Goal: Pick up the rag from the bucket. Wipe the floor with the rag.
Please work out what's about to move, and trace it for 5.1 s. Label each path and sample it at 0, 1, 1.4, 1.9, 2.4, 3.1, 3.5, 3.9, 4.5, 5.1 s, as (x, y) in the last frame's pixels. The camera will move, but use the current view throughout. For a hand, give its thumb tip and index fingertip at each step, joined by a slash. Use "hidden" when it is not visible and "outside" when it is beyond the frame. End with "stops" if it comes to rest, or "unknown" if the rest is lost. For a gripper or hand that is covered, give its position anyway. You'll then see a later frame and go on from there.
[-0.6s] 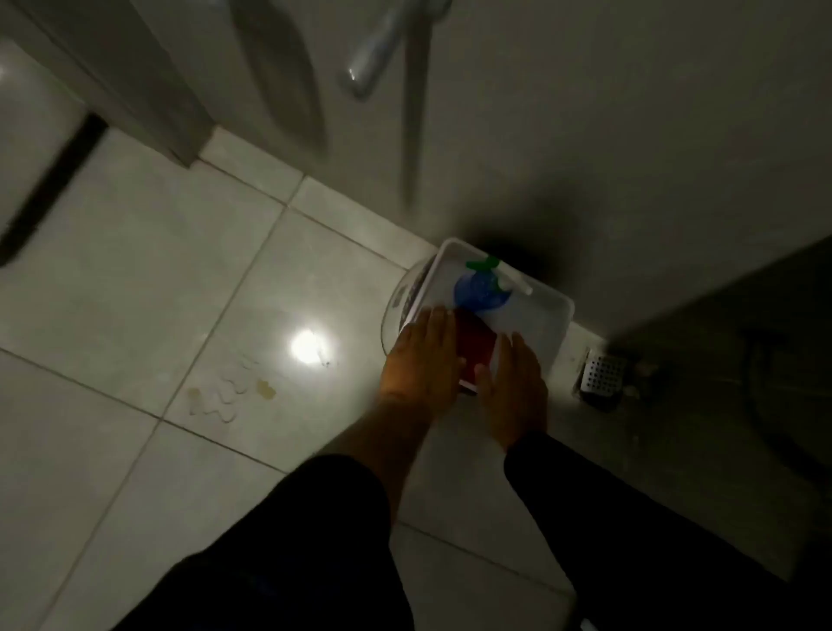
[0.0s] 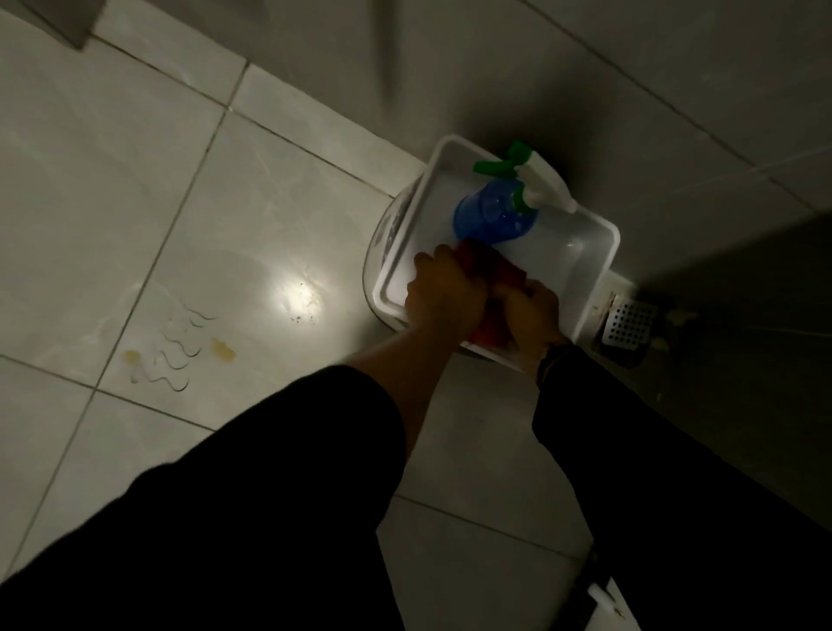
red rag: (491, 291) (144, 296) (123, 337) (195, 328) (205, 339) (129, 342) (76, 340) (140, 299) (183, 309) (188, 299)
left hand: (479, 267)/(455, 267) (117, 424)/(84, 423) (133, 432)/(95, 421) stops
right hand: (488, 295)/(489, 284) (163, 310)/(151, 277) (115, 353)/(105, 313) (186, 335)/(188, 298) (204, 349)/(206, 311) (141, 367)/(132, 330) (92, 350)/(69, 323) (123, 314)/(124, 281) (174, 316)/(177, 281) (176, 307)/(184, 273)

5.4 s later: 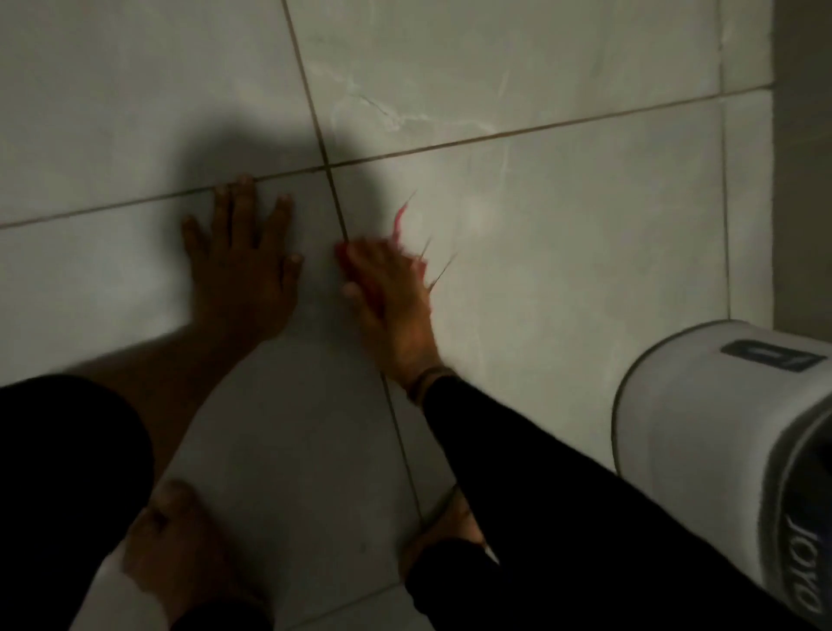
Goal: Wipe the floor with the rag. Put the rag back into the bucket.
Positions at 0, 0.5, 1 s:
red rag: (382, 278) (647, 589) outside
left hand: (293, 256)/(276, 201) (702, 521)/(684, 506) outside
right hand: (355, 283)/(356, 251) (773, 528)/(629, 502) outside

